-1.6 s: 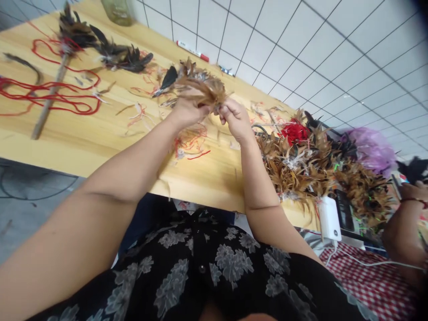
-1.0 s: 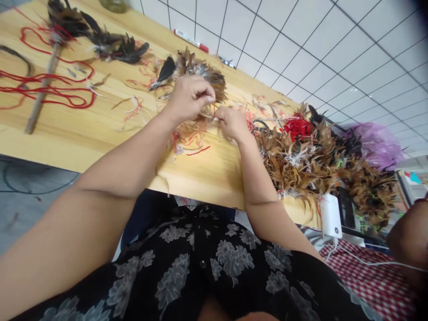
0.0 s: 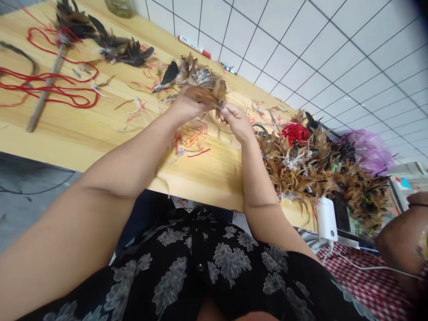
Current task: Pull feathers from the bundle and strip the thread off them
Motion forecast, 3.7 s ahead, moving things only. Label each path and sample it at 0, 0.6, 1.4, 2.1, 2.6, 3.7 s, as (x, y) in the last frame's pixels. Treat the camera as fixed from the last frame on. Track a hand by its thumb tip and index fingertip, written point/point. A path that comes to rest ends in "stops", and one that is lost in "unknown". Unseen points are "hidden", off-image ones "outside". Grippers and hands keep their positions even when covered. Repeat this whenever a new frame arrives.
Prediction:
brown feather bundle tied with thread: (209, 95) (219, 98) (218, 98) (219, 99) (217, 95) (218, 99)
left hand: (213, 108)/(210, 110) (224, 116)/(216, 117) (221, 106)/(212, 107) (219, 113)/(219, 110) (218, 117)/(219, 112) (217, 115)/(217, 113)
right hand: (211, 102)/(220, 117) (217, 114)/(223, 114) (210, 108)/(219, 115) (216, 109)/(219, 116) (217, 113)/(220, 121) (215, 115)/(217, 118)

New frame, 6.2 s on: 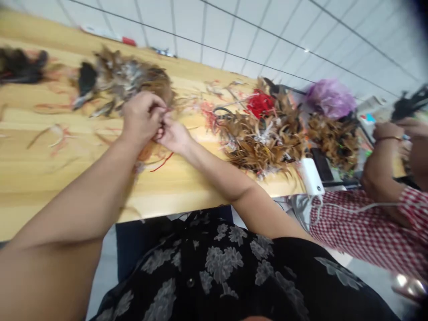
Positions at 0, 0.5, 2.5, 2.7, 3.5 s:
left hand: (158, 111)/(161, 111) (167, 109)/(161, 109) (159, 120)/(158, 118) (157, 118)/(157, 119) (153, 113)/(150, 113)
right hand: (160, 114)/(160, 119) (160, 111)/(161, 120) (162, 116)/(168, 126) (162, 118)/(168, 127) (179, 118)/(178, 124)

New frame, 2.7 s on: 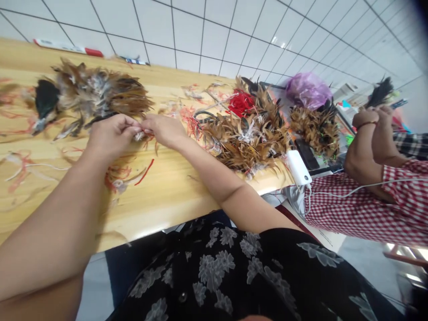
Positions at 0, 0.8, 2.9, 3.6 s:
left hand: (136, 130)/(136, 131) (131, 125)/(127, 126) (137, 136)/(143, 130) (134, 129)/(137, 129)
right hand: (141, 129)/(149, 138) (160, 127)/(159, 134) (137, 129)/(140, 131) (142, 126)/(134, 130)

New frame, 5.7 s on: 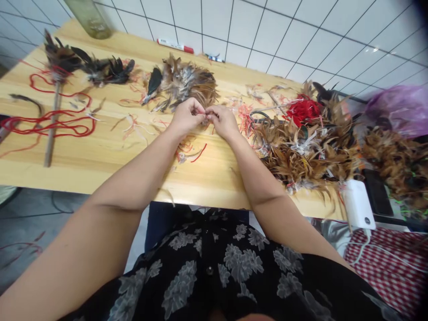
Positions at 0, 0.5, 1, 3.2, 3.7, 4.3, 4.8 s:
brown feather bundle tied with thread: (206, 102) (207, 101) (207, 102) (210, 104) (289, 117) hidden hidden
left hand: (200, 120)/(200, 113) (201, 120)/(204, 115) (201, 119)/(206, 117) (203, 119)/(196, 109) (275, 130)/(275, 127) (195, 101)/(197, 101) (210, 108)/(214, 110)
right hand: (208, 116)/(201, 116) (210, 120)/(204, 121) (212, 116)/(206, 115) (217, 109)/(216, 99) (213, 117)/(201, 111) (221, 112)/(213, 108) (245, 103)/(248, 100)

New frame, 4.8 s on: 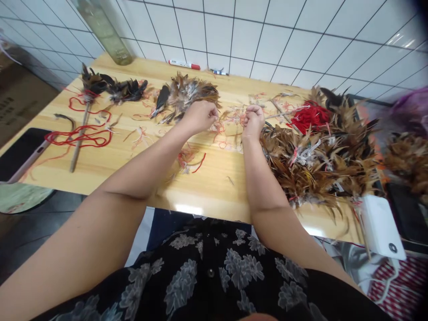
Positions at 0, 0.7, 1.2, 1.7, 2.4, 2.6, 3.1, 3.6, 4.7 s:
small bunch of brown and dark feathers: (233, 115) (231, 112) (221, 114) (227, 119) (204, 118) (210, 118) (209, 124) (207, 121) (204, 119)
left hand: (212, 118)/(216, 120) (215, 119)/(216, 117) (212, 119)/(213, 118) (216, 127)/(221, 128) (178, 116)/(175, 114) (169, 112)/(170, 112) (163, 123)/(162, 124) (169, 107)/(164, 107) (207, 126)/(198, 121)
right hand: (246, 113)/(249, 110) (239, 105)/(239, 109) (212, 111)/(220, 120) (227, 111)/(227, 119) (209, 125)/(201, 120) (216, 125)/(211, 119) (216, 126)/(210, 124) (212, 126)/(208, 127) (196, 121)/(202, 129)

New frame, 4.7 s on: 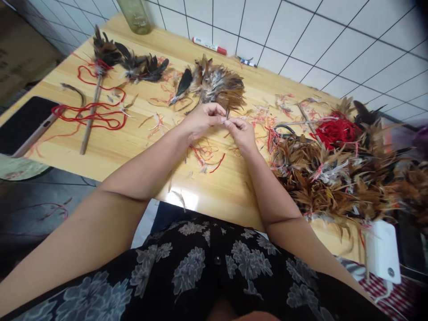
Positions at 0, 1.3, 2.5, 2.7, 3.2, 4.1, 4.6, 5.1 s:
left hand: (230, 125)/(222, 118) (205, 104)/(201, 100) (190, 109)/(191, 105) (196, 112)/(195, 109) (223, 119)/(217, 115) (195, 112)/(194, 108) (211, 112)/(207, 108) (226, 122)/(220, 119)
right hand: (220, 118)/(222, 125) (226, 112)/(228, 123) (224, 111)/(231, 125) (224, 111)/(230, 125) (223, 113)/(226, 125) (222, 111)/(229, 126) stops

